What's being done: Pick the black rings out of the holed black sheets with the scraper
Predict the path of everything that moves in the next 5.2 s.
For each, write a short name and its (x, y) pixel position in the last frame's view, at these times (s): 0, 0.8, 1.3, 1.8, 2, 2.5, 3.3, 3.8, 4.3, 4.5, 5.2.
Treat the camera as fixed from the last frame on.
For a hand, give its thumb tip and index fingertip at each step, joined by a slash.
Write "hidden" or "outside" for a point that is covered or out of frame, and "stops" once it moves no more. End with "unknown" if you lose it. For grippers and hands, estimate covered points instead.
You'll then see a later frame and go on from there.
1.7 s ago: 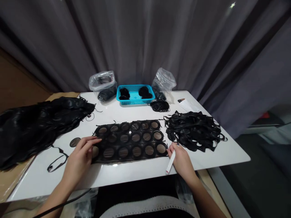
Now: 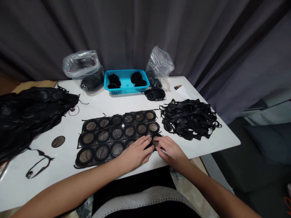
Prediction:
white scraper: (165, 151) (167, 124) (165, 126) (174, 119) (191, 113) (160, 111) (151, 122) (151, 110) (147, 114) (146, 114) (142, 126)
left hand: (151, 154)/(154, 148) (150, 145)/(151, 134) (150, 143)/(151, 134) (149, 141)/(151, 134) (148, 142)/(151, 134) (148, 135)/(148, 124) (147, 136)/(148, 125) (141, 137)/(139, 124) stops
right hand: (158, 147)/(156, 149) (155, 128)/(156, 132) (154, 129)/(157, 132) (163, 118)/(161, 120) (179, 111)/(179, 114) (150, 115)/(151, 118) (149, 117)/(147, 119) (144, 112)/(143, 115) (138, 119)/(141, 121) (138, 119)/(141, 121) (138, 122)/(136, 124)

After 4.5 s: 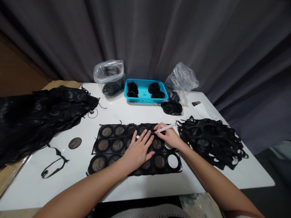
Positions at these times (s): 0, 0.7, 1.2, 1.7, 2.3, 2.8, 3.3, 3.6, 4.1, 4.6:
white scraper: (166, 128) (160, 139) (167, 116) (155, 127) (152, 130) (152, 131) (158, 117) (140, 128) (139, 128) hidden
left hand: (155, 151)/(155, 137) (154, 152)/(154, 136) (145, 154)/(144, 137) (144, 154)/(141, 137) (144, 154)/(141, 138) (144, 154)/(141, 138) (139, 154)/(135, 136) (131, 155)/(130, 139) stops
right hand: (156, 131)/(159, 134) (155, 134)/(153, 136) (163, 117)/(163, 120) (146, 130)/(145, 132) (143, 133)/(145, 137) (142, 135)/(142, 138) (148, 118)/(147, 121) (130, 134)/(132, 138) (130, 134)/(133, 137) unknown

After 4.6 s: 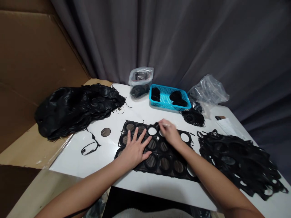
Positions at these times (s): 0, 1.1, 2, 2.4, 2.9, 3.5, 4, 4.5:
white scraper: hidden (146, 134) (138, 124) (137, 125) (148, 115) (135, 137) (135, 138) (132, 139)
left hand: (149, 152)/(152, 137) (140, 150)/(140, 136) (132, 147)/(131, 136) (132, 147)/(131, 136) (129, 149)/(128, 140) (125, 158)/(125, 150) stops

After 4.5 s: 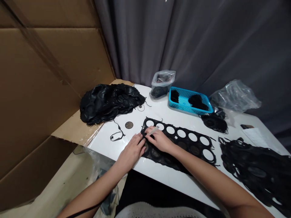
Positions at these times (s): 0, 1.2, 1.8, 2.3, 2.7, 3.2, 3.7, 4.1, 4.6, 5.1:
white scraper: (153, 131) (171, 137) (168, 140) (187, 139) (184, 140) (187, 133) (199, 143) (197, 145) (219, 143) (213, 148)
left hand: (145, 147)/(147, 140) (152, 149)/(155, 141) (152, 151)/(157, 143) (158, 149)/(162, 144) (163, 154)/(170, 146) (162, 153)/(169, 147) (174, 156)/(183, 149) (172, 157)/(182, 149) (178, 155)/(185, 149) (183, 160)/(196, 152)
right hand: (147, 136)/(146, 138) (162, 136)/(160, 139) (159, 141)/(158, 144) (177, 135)/(175, 137) (173, 141)/(174, 144) (181, 134)/(178, 135) (187, 144)/(188, 148) (185, 146)/(184, 149) (206, 138)/(203, 139) (200, 147)/(199, 149)

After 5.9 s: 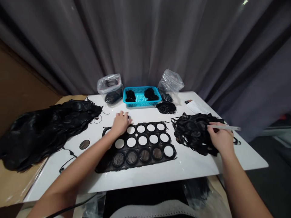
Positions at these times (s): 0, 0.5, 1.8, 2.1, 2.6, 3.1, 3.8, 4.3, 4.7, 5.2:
white scraper: (225, 127) (248, 152) (172, 154) (172, 154) (174, 157) (173, 156) (182, 132) (191, 133) (206, 138) (158, 154)
black mesh disc: (134, 118) (158, 116) hidden hidden hidden hidden hidden hidden hidden hidden
black mesh disc: (128, 117) (159, 115) hidden hidden hidden hidden hidden hidden hidden hidden
left hand: (133, 122)/(132, 117) (161, 116)/(159, 113) (157, 177)/(158, 163) (157, 177)/(158, 164) (156, 177)/(158, 164) (156, 177)/(158, 164) (155, 176)/(158, 165) (155, 176)/(158, 165) (148, 179)/(148, 164) (147, 183)/(147, 168)
right hand: (209, 125)/(209, 128) (220, 138)/(219, 140) (161, 158)/(164, 161) (161, 158)/(164, 162) (161, 160)/(164, 164) (161, 158)/(165, 163) (169, 133)/(170, 136) (177, 132)/(177, 135) (185, 136)/(186, 139) (148, 162)/(152, 165)

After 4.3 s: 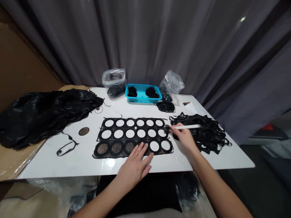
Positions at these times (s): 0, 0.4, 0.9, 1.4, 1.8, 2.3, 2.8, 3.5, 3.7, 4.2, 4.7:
white scraper: (187, 127) (200, 131) (154, 143) (154, 150) (143, 143) (140, 146) (149, 130) (126, 147) (125, 156) (125, 130) (112, 145)
left hand: (149, 164)/(153, 154) (143, 167)/(144, 153) (141, 170)/(143, 156) (140, 170)/(143, 156) (132, 172)/(131, 157) (129, 173)/(130, 159) (129, 174)/(129, 160) (117, 174)/(118, 161) (117, 174)/(118, 161) (116, 177)/(117, 163) (104, 176)/(103, 163)
right hand: (174, 126)/(174, 129) (181, 129)/(181, 132) (144, 150)/(147, 153) (151, 144)/(148, 145) (133, 147)/(134, 151) (130, 153)/(134, 157) (138, 132)/(139, 136) (116, 155)/(121, 158) (117, 159)/(117, 163) (118, 130)/(119, 133) (102, 156)/(105, 158)

